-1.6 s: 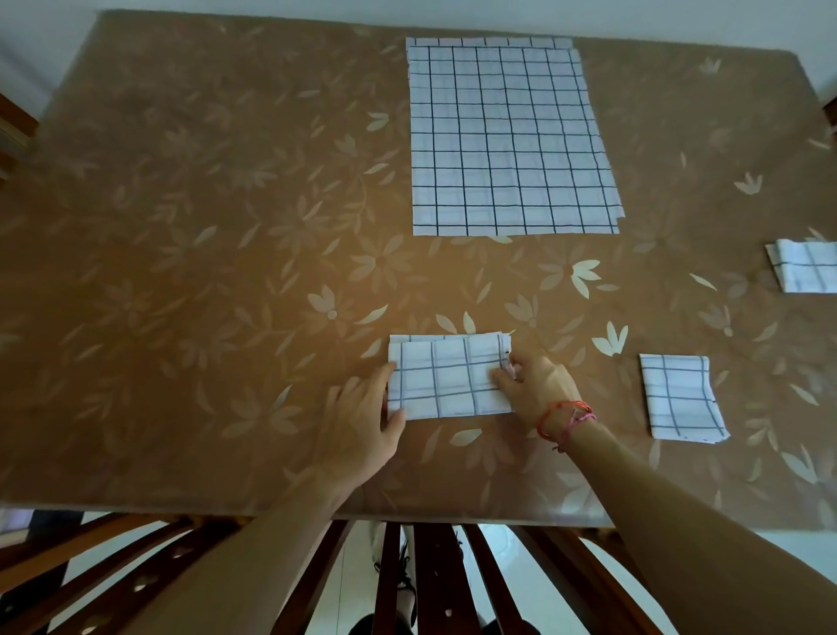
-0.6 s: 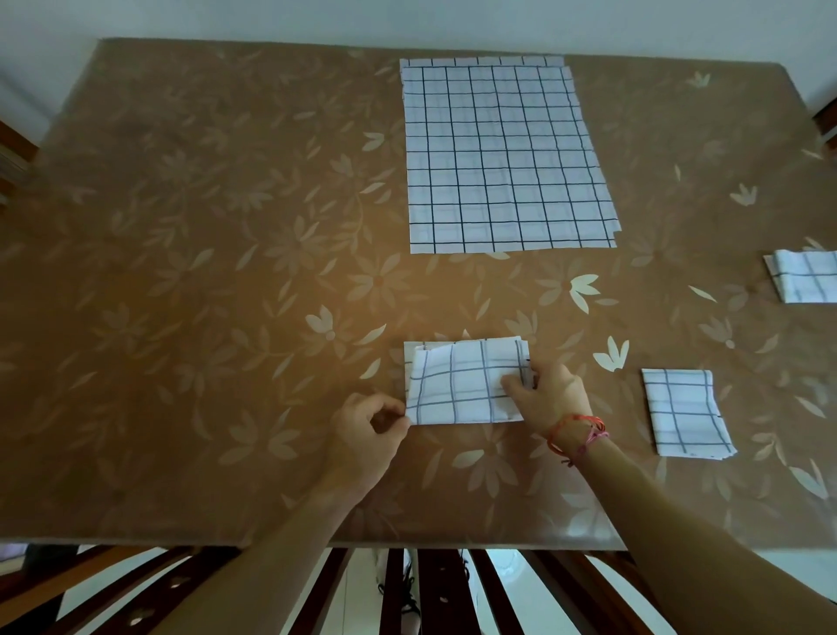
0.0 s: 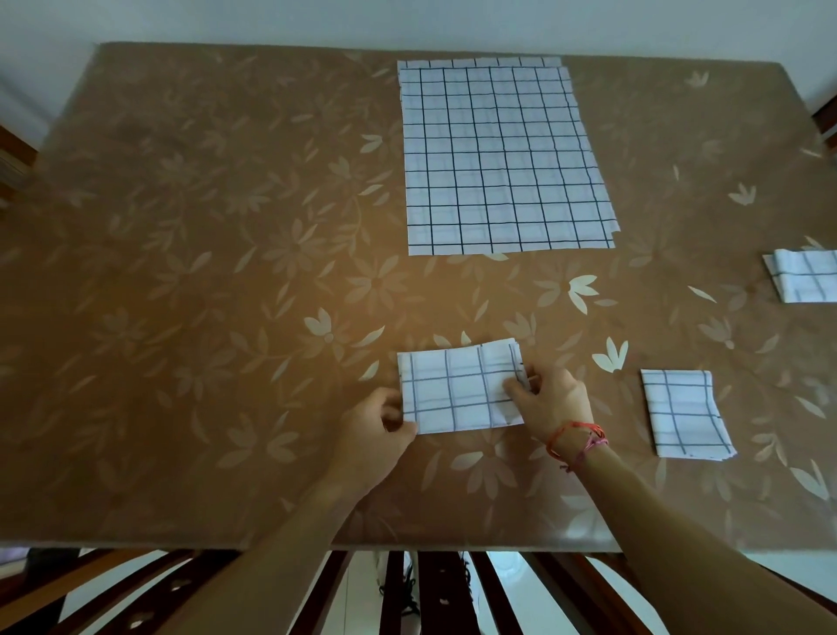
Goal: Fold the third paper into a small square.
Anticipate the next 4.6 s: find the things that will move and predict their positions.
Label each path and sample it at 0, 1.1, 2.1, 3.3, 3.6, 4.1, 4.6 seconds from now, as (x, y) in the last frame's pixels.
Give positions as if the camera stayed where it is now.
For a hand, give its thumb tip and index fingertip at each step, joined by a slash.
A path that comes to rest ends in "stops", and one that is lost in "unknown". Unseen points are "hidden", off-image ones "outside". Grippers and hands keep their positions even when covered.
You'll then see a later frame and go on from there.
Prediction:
left hand: (416, 419)/(413, 401) (405, 411)/(408, 379) (406, 406)/(401, 362) (414, 405)/(410, 352) (412, 404)/(408, 352) (411, 406)/(408, 353) (421, 436)/(423, 374)
right hand: (512, 378)/(519, 386) (507, 380)/(516, 386) (414, 408)/(419, 363) (502, 406)/(503, 343) (494, 386)/(491, 337) (497, 356)/(487, 352) (512, 372)/(506, 377)

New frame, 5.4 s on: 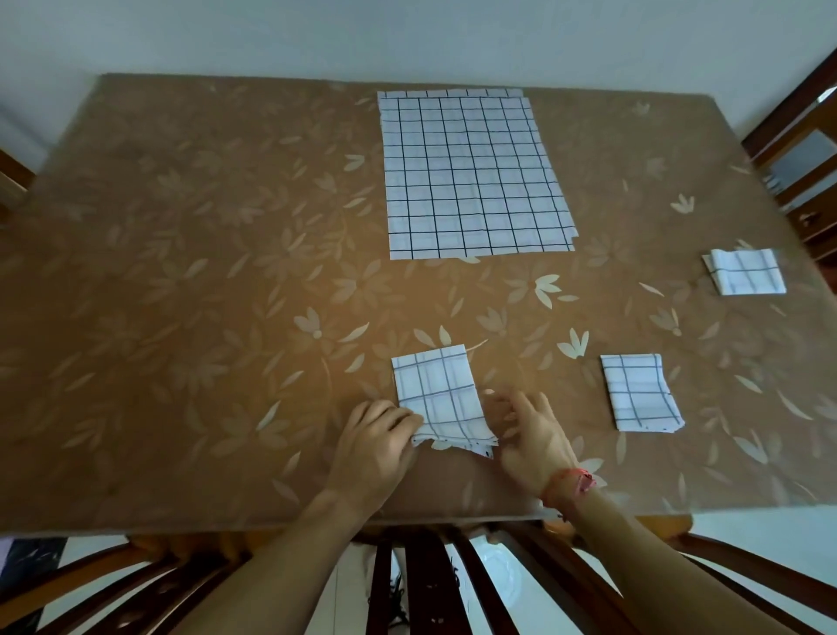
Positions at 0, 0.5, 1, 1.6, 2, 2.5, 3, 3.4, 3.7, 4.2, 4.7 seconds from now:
white checked sheet: (441, 399) (436, 393) (433, 385) (435, 384) (433, 385) (450, 371) (434, 379) (431, 385) (431, 386) (431, 391) (425, 375)
left hand: (413, 434)/(419, 424) (404, 423)/(407, 418) (397, 401)/(397, 379) (384, 402)/(413, 368) (395, 396)/(398, 373) (397, 399)/(396, 368) (395, 401)/(396, 365) (397, 400)/(398, 365) (399, 392)/(407, 345) (404, 376)/(412, 338) (392, 372)/(387, 362)
right hand: (503, 440)/(488, 422) (518, 462)/(513, 432) (461, 392)/(467, 397) (456, 386)/(463, 375) (459, 387)/(469, 374) (405, 396)/(400, 359) (413, 397)/(416, 360) (457, 397)/(460, 356) (454, 396)/(459, 359) (449, 370)/(430, 328) (457, 381)/(460, 384)

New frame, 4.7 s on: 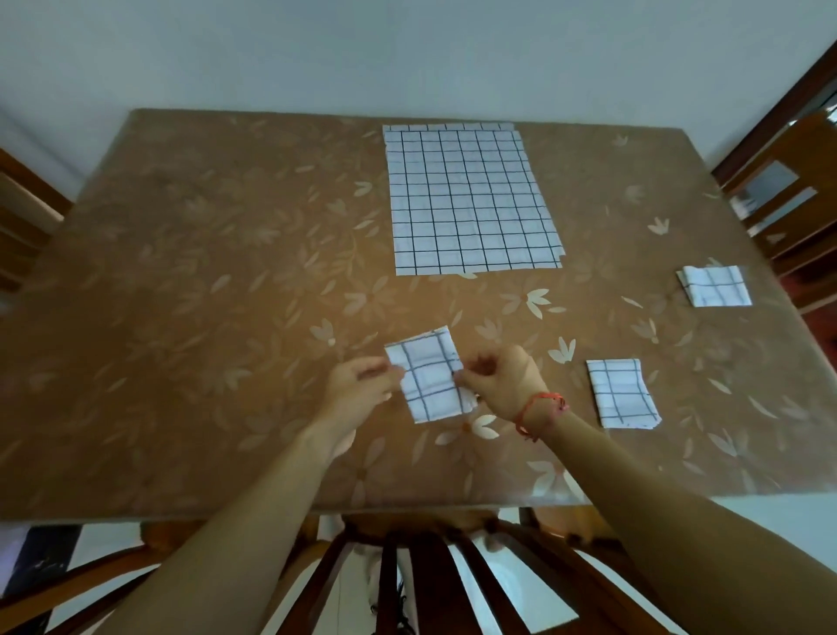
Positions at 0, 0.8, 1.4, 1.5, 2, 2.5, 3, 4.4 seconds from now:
white checked sheet: (430, 374) (370, 395) (352, 399) (352, 400) (353, 402) (355, 403) (355, 400) (348, 399)
left hand: (402, 372)/(397, 364) (336, 398)/(337, 391) (323, 404)/(323, 402) (324, 403)/(325, 401) (326, 405)/(327, 402) (326, 413)/(325, 403) (326, 417)/(324, 400) (332, 412)/(335, 379)
right hand: (459, 380)/(461, 382) (398, 394)/(400, 392) (372, 394)/(377, 395) (372, 395)/(377, 396) (376, 395)/(378, 401) (385, 411)/(381, 405) (379, 408)/(385, 400) (343, 410)/(365, 375)

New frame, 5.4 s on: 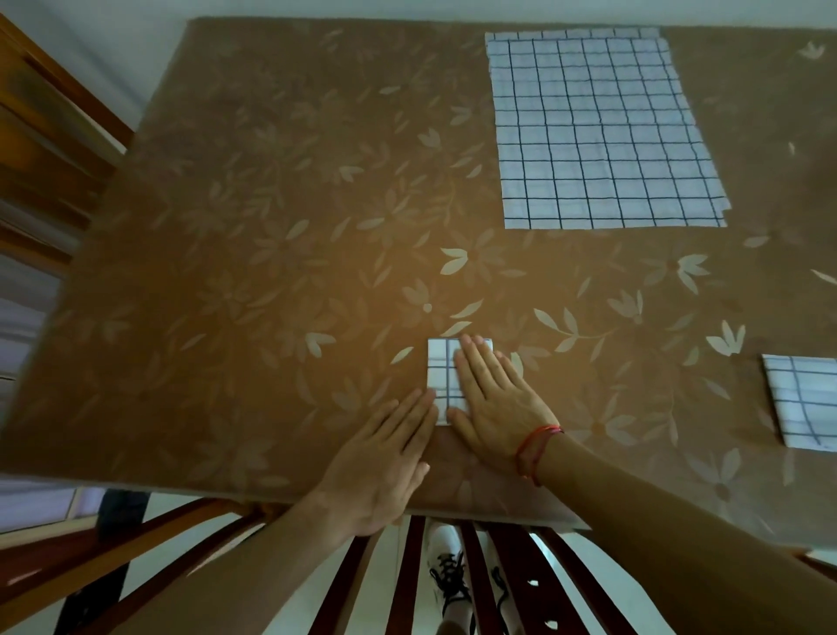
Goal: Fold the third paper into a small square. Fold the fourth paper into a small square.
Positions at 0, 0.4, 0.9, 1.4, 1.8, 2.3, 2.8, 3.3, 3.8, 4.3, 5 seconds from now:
left hand: (427, 458)/(429, 405) (440, 440)/(452, 409) unknown
right hand: (451, 402)/(466, 353) (490, 357)/(479, 333) (508, 358)/(497, 371) (510, 382)/(508, 388) (503, 350)/(486, 375) (510, 353)/(496, 364) (582, 352)/(591, 317) (770, 382)/(785, 314) (819, 308)/(830, 250) (694, 258)/(699, 221) (668, 239)/(672, 220)

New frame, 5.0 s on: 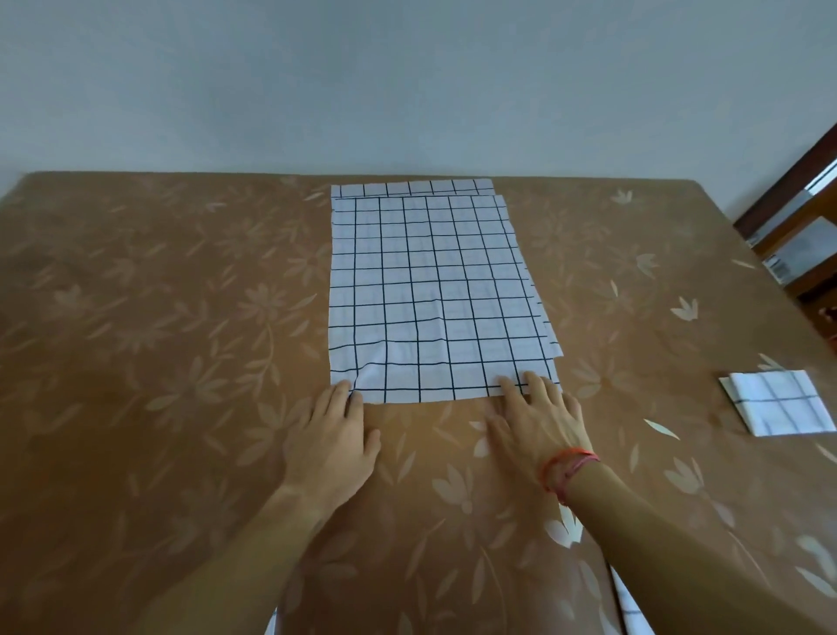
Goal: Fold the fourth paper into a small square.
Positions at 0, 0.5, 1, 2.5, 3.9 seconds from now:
white checked sheet: (432, 293) (432, 333) (420, 371) (426, 404) (419, 399)
left hand: (373, 432)/(356, 403) (331, 447)/(353, 418) (289, 502)/(300, 501) (348, 438)/(351, 403) (329, 533)/(306, 508)
right hand: (490, 405)/(497, 378) (489, 473)/(526, 413) (588, 479)/(581, 470) (520, 353)/(523, 350) (415, 522)/(422, 466)

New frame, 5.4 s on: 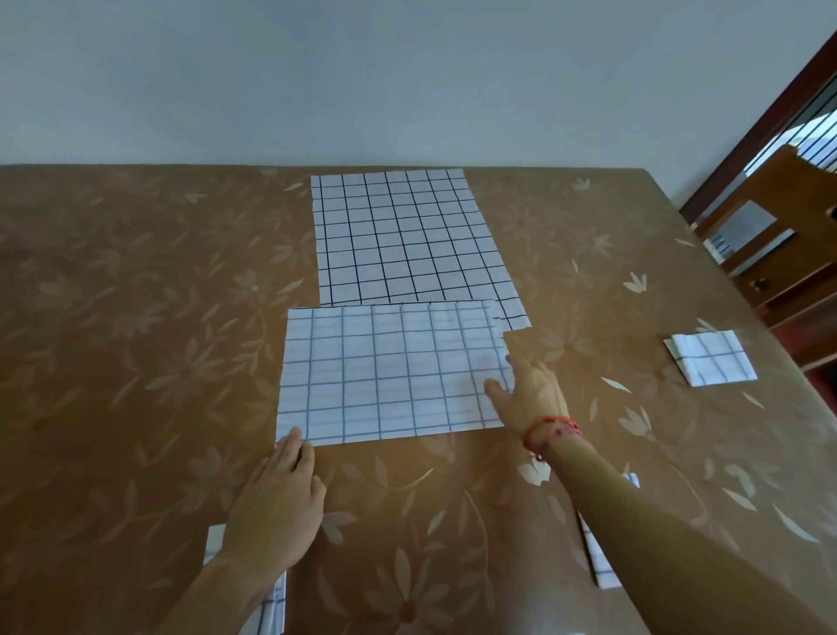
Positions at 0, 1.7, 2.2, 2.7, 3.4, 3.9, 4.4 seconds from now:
white checked sheet: (396, 371) (472, 408) (455, 464) (432, 469) (431, 421) stops
left hand: (318, 459)/(314, 420) (415, 487)/(407, 419) (333, 528)/(391, 467) (335, 528)/(358, 521) (359, 466)/(347, 422) (351, 449)/(349, 429) (411, 514)/(409, 472)
right hand: (489, 381)/(506, 360) (516, 458)/(518, 460) (549, 572)/(576, 589) (591, 550)/(593, 556) (490, 419)/(494, 421) (490, 402)/(504, 392) (422, 518)/(423, 470)

